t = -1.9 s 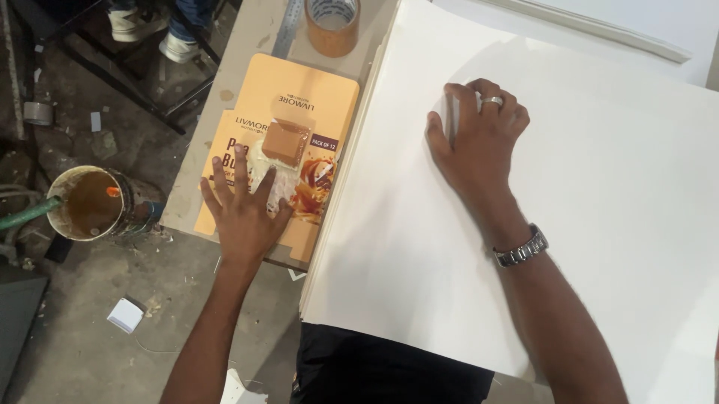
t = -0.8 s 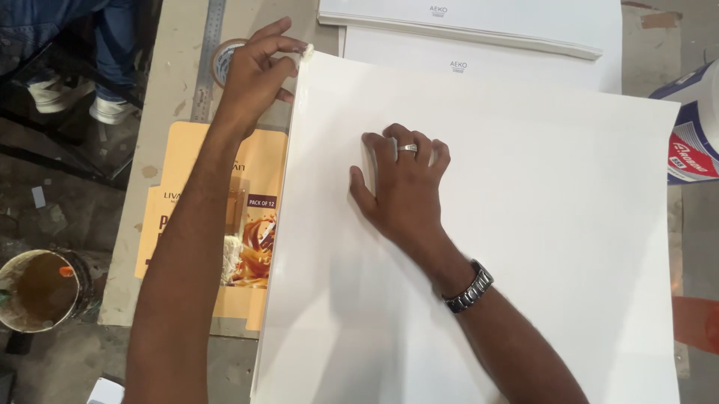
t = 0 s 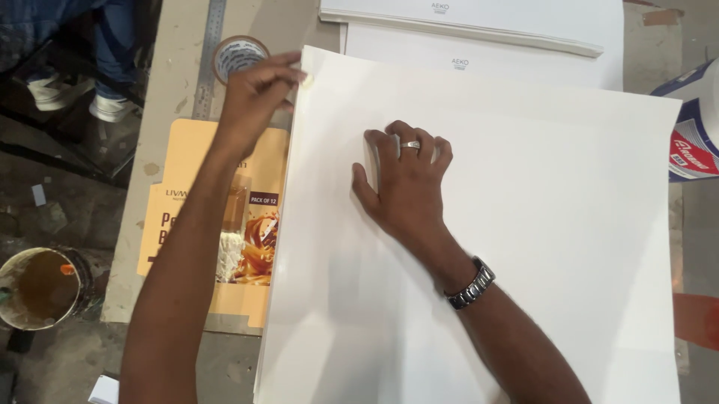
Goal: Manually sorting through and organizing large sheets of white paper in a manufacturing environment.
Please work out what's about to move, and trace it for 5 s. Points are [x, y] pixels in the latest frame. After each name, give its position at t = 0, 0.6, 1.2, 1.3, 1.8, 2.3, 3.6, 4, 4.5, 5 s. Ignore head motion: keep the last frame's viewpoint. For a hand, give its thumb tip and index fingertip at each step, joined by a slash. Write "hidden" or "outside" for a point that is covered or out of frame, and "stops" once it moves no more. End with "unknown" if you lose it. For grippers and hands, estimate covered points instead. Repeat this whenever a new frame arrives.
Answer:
large white paper sheet with AMBER print on one side: [480, 254] [480, 254] [480, 254] [480, 254] [480, 254] [480, 254] [480, 254] [480, 254] [459, 255] [465, 172]
left hand: [288, 82]/[303, 77] [269, 251]/[282, 243] outside [240, 400]/[261, 384] outside/[249, 386] [250, 313]/[266, 303] [283, 49]/[295, 28] [352, 373]/[350, 323] outside/[370, 326] outside
right hand: [358, 173]/[373, 135] [360, 171]/[374, 137] [364, 172]/[372, 143] [364, 172]/[375, 145] [366, 173]/[373, 144] [364, 170]/[374, 143] [354, 170]/[360, 148] [409, 131]/[409, 119] outside/[421, 345] [479, 299]/[464, 252]

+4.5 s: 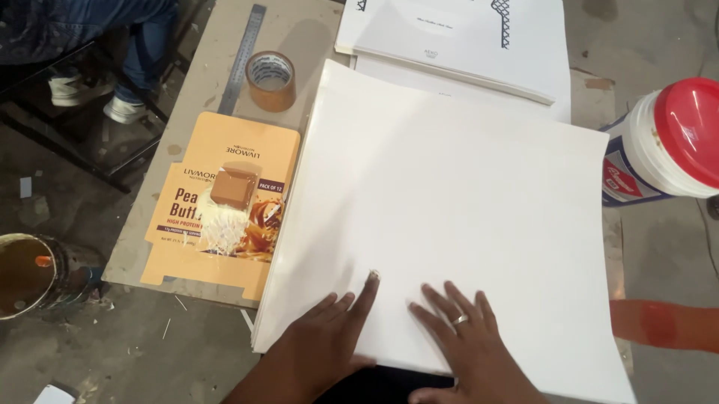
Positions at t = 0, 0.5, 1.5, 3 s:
large white paper sheet with AMBER print on one side: [447, 230] [453, 170] [438, 180] [452, 37]
left hand: [369, 371]/[371, 284] [382, 381]/[377, 367] [399, 370]/[392, 355] [398, 169]/[402, 103]
right hand: [408, 385]/[414, 296] [462, 270]/[450, 232] [437, 299]/[420, 256] [522, 19]/[519, 33]

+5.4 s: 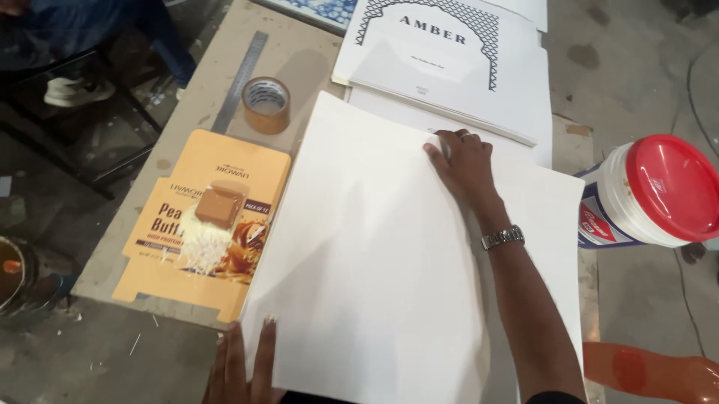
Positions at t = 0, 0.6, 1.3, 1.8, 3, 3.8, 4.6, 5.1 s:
left hand: [277, 364]/[260, 324] [290, 389]/[279, 297] [222, 264]/[199, 239] [220, 262]/[204, 246] [279, 283]/[255, 231] [330, 115]/[336, 98] [324, 105]/[336, 94] [305, 155]/[320, 145]
right hand: [430, 148]/[439, 134] [427, 145]/[440, 127] [358, 210]/[371, 189] [356, 211]/[371, 190] [353, 210]/[367, 183] [355, 212]/[372, 185] stops

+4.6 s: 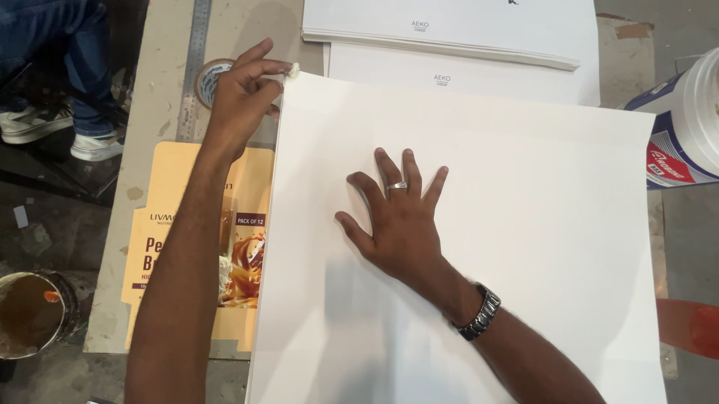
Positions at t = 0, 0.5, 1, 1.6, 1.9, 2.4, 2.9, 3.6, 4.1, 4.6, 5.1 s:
left hand: [277, 88]/[289, 69] [267, 157]/[282, 142] [255, 326]/[264, 322] outside outside outside/[257, 401] [255, 187]/[268, 150] [271, 107]/[288, 92] [268, 139]/[286, 129] [269, 382]/[266, 383] outside

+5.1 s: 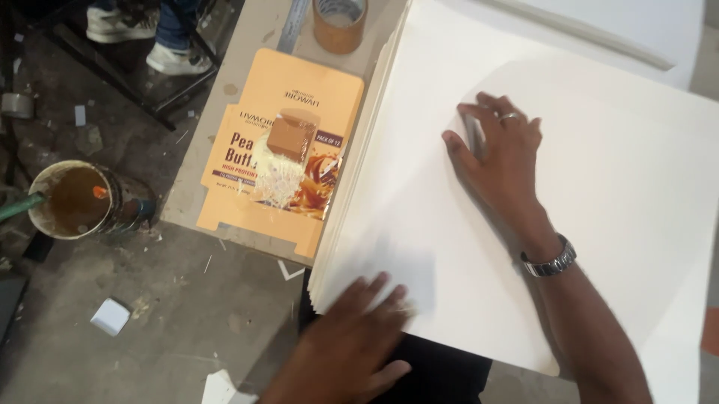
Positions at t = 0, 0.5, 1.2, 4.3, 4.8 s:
large white paper sheet with AMBER print on one side: [528, 200] [508, 206] outside outside outside
left hand: [394, 364]/[402, 305] [434, 359]/[461, 316] [434, 313]/[431, 294] unknown
right hand: [449, 139]/[463, 110] [465, 345]/[470, 263] outside [533, 32]/[549, 13] [529, 34]/[548, 13]

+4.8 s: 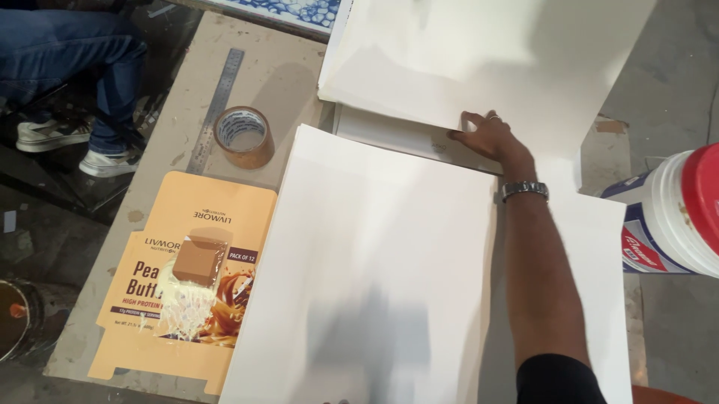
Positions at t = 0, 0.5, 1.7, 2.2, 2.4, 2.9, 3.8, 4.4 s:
large white paper sheet with AMBER print on one side: [483, 62] [426, 153] stops
right hand: [448, 138]/[464, 116] [430, 132]/[433, 116] [361, 286]/[358, 274] [363, 286]/[360, 271] [364, 286]/[362, 271] [365, 285]/[362, 270] [364, 281]/[373, 245] [348, 210]/[379, 171]

